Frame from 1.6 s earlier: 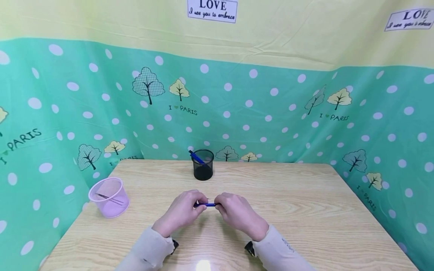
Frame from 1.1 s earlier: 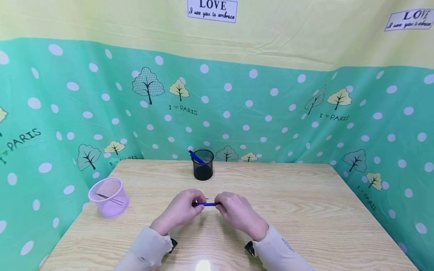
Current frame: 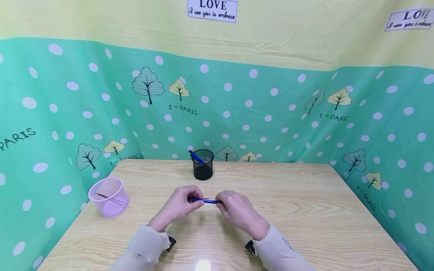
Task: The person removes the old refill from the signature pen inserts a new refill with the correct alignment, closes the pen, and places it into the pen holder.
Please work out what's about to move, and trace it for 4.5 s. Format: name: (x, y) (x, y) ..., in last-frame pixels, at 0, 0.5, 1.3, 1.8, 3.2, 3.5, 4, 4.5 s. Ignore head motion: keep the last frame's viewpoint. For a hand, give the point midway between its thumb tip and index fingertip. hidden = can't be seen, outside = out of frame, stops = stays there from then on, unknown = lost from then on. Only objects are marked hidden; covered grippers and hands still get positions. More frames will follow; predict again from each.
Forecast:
blue and black signature pen: (208, 201) (208, 198) (208, 194) (207, 193) (198, 185) (196, 182) (190, 177) (185, 169)
left hand: (200, 203) (200, 198) (200, 193) (199, 191) (190, 183) (187, 179) (181, 174) (176, 167)
right hand: (214, 206) (214, 204) (213, 202) (213, 202) (216, 197) (217, 193) (217, 187) (214, 182)

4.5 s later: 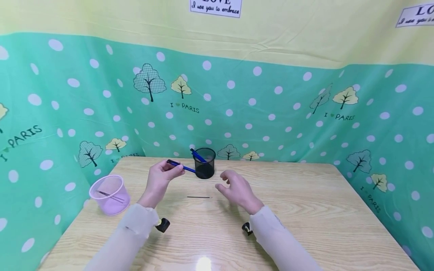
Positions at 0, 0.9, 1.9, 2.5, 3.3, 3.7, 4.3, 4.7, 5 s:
blue and black signature pen: (186, 168) (186, 158) (187, 156) (188, 157) (188, 157) (190, 157) (191, 158) (194, 159) (195, 158)
left hand: (178, 166) (177, 157) (178, 154) stops
right hand: (215, 182) (210, 169) (208, 161) (205, 163) (203, 161) stops

